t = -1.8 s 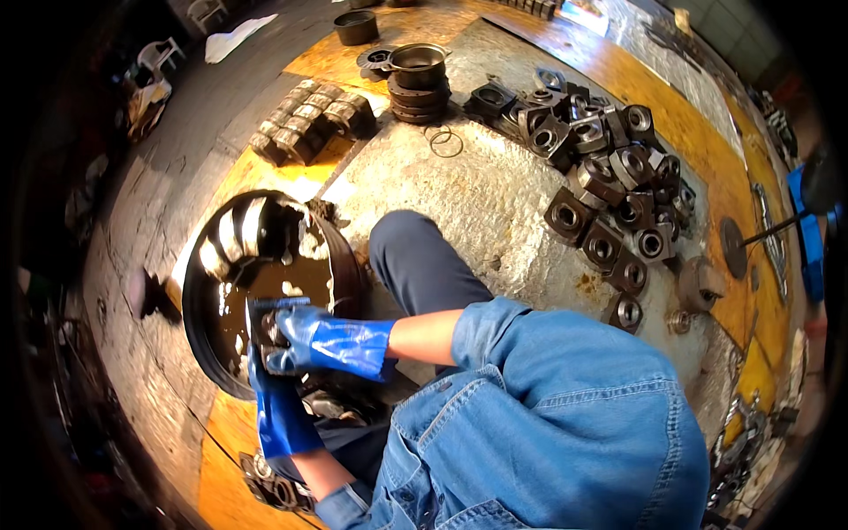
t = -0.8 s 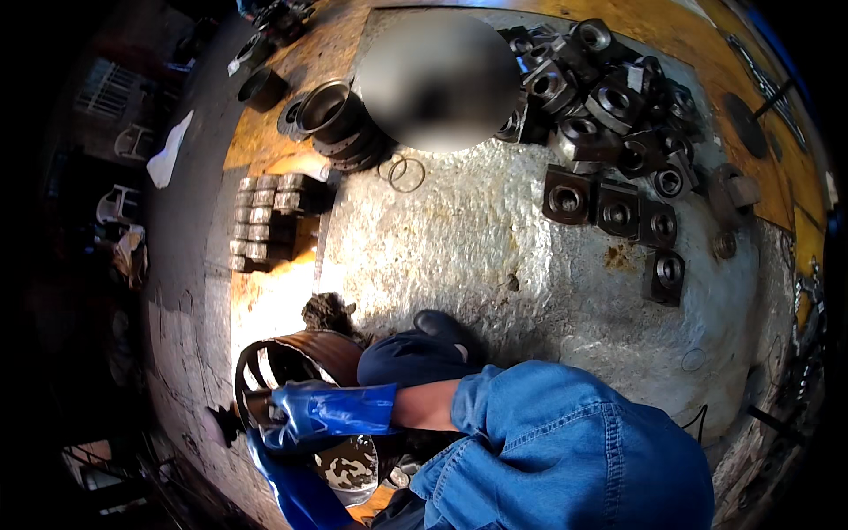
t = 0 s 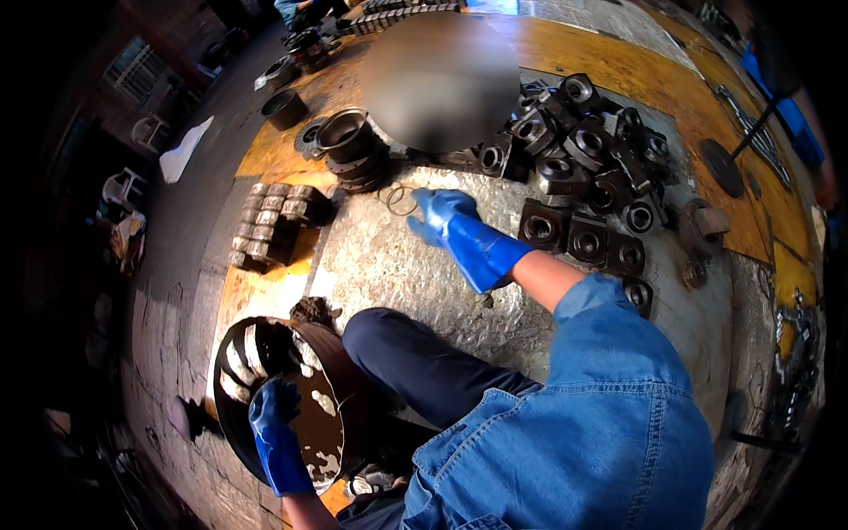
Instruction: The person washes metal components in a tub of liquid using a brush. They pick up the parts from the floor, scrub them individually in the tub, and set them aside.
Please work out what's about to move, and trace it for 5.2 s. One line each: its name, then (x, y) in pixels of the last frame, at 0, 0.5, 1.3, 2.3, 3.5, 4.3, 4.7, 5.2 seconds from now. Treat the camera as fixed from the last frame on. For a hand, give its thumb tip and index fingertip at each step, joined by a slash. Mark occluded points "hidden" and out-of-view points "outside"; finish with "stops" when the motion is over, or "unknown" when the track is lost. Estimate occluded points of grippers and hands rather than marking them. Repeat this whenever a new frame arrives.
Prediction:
chunky metal bearing housing: (260, 348) (260, 348) (260, 348) (280, 384) (288, 427) (293, 427) (291, 443) (292, 439)
thin metal tongs: hidden hidden (355, 410) hidden (307, 408) (314, 410) (322, 422) (332, 409)
left hand: (267, 382)/(276, 379) (298, 461)/(310, 453) (282, 344)/(256, 343) (302, 396)/(283, 401) (302, 434)/(309, 427) (320, 430)/(301, 447) (311, 448)/(301, 456) (320, 440)/(311, 446)
right hand: (411, 220)/(419, 194) (315, 386)/(309, 363) (371, 414)/(371, 408) (326, 402)/(332, 389) (305, 384)/(314, 381) (332, 406)/(333, 403) (344, 413)/(346, 409) (353, 401)/(354, 395)

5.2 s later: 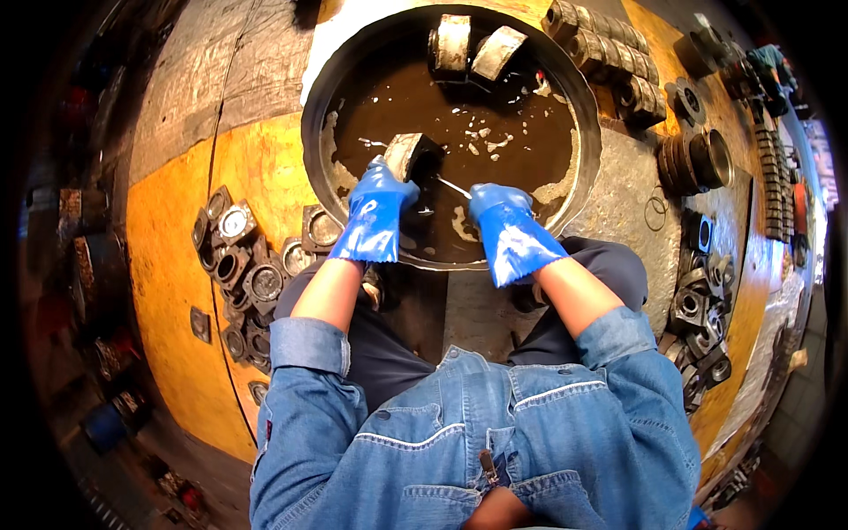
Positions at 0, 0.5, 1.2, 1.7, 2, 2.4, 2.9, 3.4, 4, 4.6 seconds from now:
thin metal tongs: (454, 187) (452, 186) (456, 183) (465, 192) (456, 186) (450, 199) (448, 217) (450, 204) (462, 219) (514, 225)
left hand: (408, 186)/(380, 167) (413, 188)/(383, 165) (412, 189)/(380, 165) (411, 187)/(381, 161) (414, 191)/(382, 163) (418, 185)/(387, 154) (420, 190)/(393, 166) (413, 183)/(400, 147) (420, 185)/(388, 165) (425, 155)/(399, 161)
right hand: (484, 219)/(484, 213) (485, 211)/(487, 210) (482, 211)/(482, 207) (476, 204)/(479, 207) (467, 199)/(467, 205) (468, 210)/(467, 219) (471, 217)/(477, 229) (468, 214)/(475, 219) (476, 234)/(487, 231) (541, 246)/(545, 236)

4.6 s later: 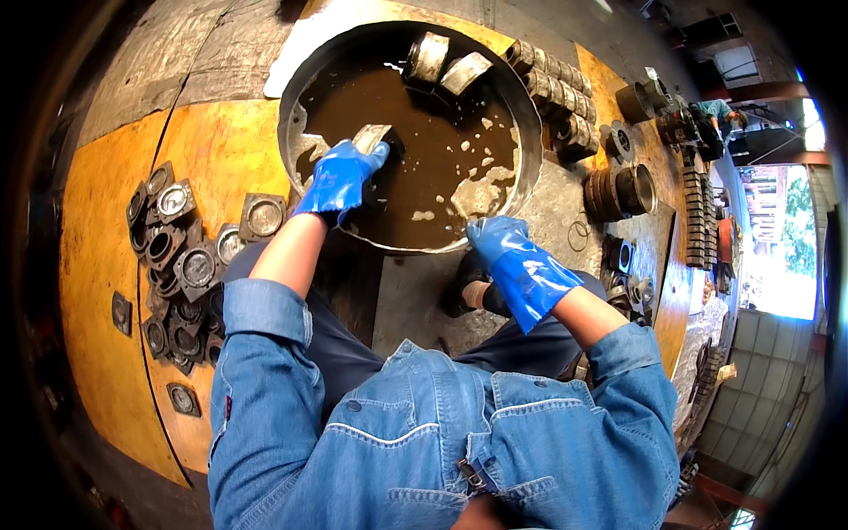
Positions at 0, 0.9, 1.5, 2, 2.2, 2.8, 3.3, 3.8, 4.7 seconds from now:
chunky metal bearing housing: (378, 143) (375, 158) (375, 155) (355, 154) (357, 155) (361, 155) (361, 158) (368, 154) (366, 153)
thin metal tongs: (464, 217) (483, 234) stops
red-handled brush: hidden hidden (468, 143) (397, 149) (423, 132) (428, 147) (410, 140) (398, 192) (432, 143)
left hand: (389, 147)/(360, 153) (385, 168)/(337, 155) (367, 138)/(345, 156) (328, 150)/(330, 139) (327, 154)/(329, 140) (338, 138)/(331, 155) (344, 131)/(336, 156) (346, 131)/(338, 157) (358, 138)/(348, 155)
right hand: (480, 246)/(484, 238) (464, 138)/(464, 131) (469, 137)/(462, 142) (388, 158)/(382, 156) (407, 135)/(405, 132) (437, 134)/(428, 141) (433, 134)/(417, 125) (397, 192)/(399, 209) (430, 135)/(424, 145)

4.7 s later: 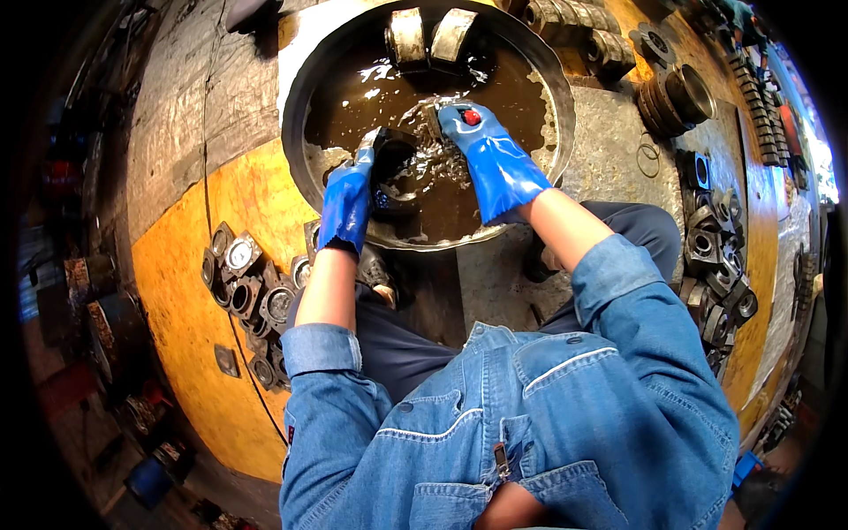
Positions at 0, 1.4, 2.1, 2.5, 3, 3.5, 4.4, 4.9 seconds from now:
chunky metal bearing housing: (388, 158) (369, 177) (379, 161) (384, 158) (383, 168) (373, 166) (378, 160) (380, 168)
red-handled brush: (449, 122) (392, 143) (373, 172) (383, 179) (406, 168) (390, 154) (375, 190) (399, 163)
left hand: (371, 149)/(373, 165) (346, 182)/(349, 167) (358, 158)/(368, 162) (370, 162)/(372, 155) (360, 172)/(362, 162) (347, 156)/(368, 165) (357, 145)/(370, 150) (353, 144)/(365, 151)
right hand: (443, 116)/(443, 126) (401, 153)/(392, 153) (388, 202)/(392, 194) (396, 188)/(394, 186) (413, 151)/(403, 155) (387, 171)/(384, 174) (395, 192)/(393, 189) (417, 148)/(404, 148)

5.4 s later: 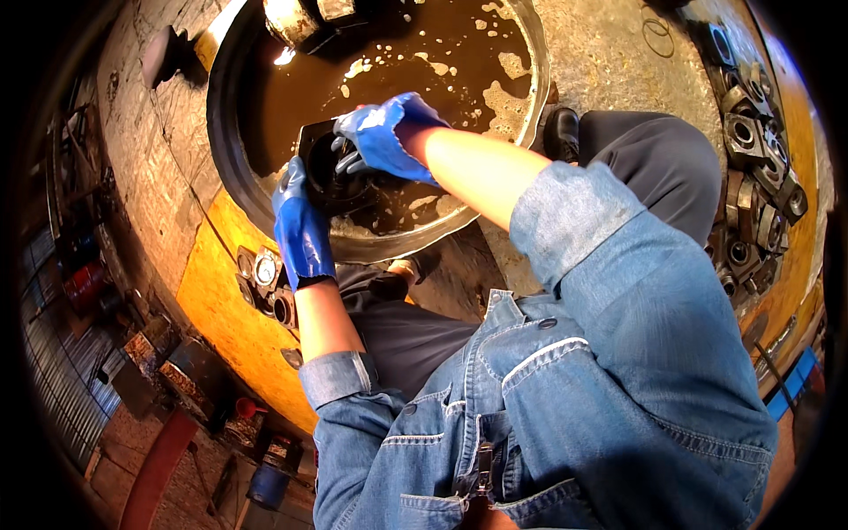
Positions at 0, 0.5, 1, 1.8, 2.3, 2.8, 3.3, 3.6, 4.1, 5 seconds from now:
red-handled brush: (350, 136) (346, 161) (349, 156) (354, 148) (329, 180) (332, 153) (339, 140) (355, 134) (333, 131) (354, 186)
right hand: (353, 141)/(345, 137) (377, 186)/(376, 174) (366, 188)/(363, 176) (366, 121)/(350, 138) (363, 173)/(366, 163) (354, 182)/(359, 173) (337, 167)/(346, 166) (379, 108)/(361, 122) (330, 153)/(344, 154) (357, 177)/(365, 171)

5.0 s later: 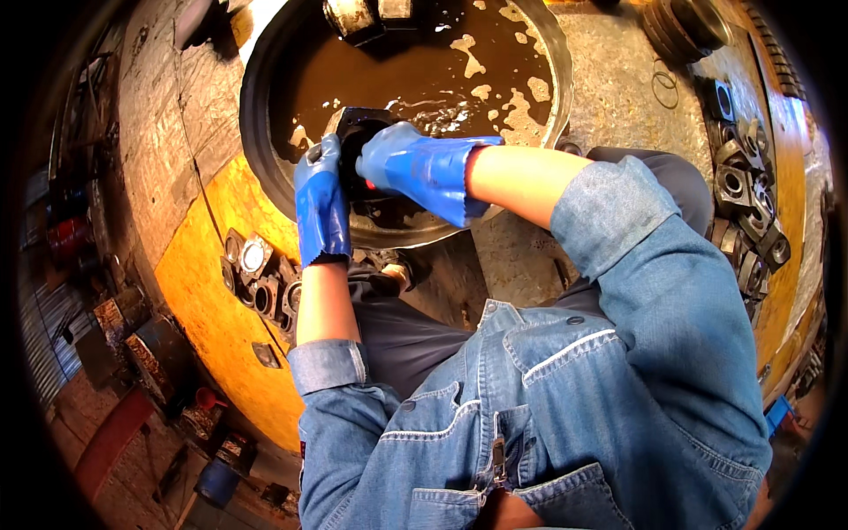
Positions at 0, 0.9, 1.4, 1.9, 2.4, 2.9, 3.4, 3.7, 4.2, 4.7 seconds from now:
chunky metal bearing housing: (358, 143) (359, 151) (364, 143) (363, 139) (360, 133) (370, 128) (370, 124) (371, 123) stops
red-handled brush: (370, 180) (377, 124) (362, 153) (374, 145) (400, 160) (403, 121) (387, 135) (410, 138) (413, 123) (411, 141)
left hand: (330, 134)/(346, 138) (328, 135)/(344, 138) (333, 135)/(346, 142) (339, 136)/(347, 151) (353, 133)/(354, 145) (363, 129)/(353, 139) (364, 132)/(344, 145) (377, 135)/(352, 143) (388, 138)/(353, 141) (386, 137)/(361, 139)
right hand: (375, 172)/(382, 168) (367, 152)/(366, 150) (378, 186)/(375, 167) (376, 161)/(373, 161) (393, 160)/(391, 152) (398, 100)/(390, 109) (393, 155)/(401, 140) (404, 128)/(400, 123) (401, 146)/(419, 140) (421, 155)/(421, 138)

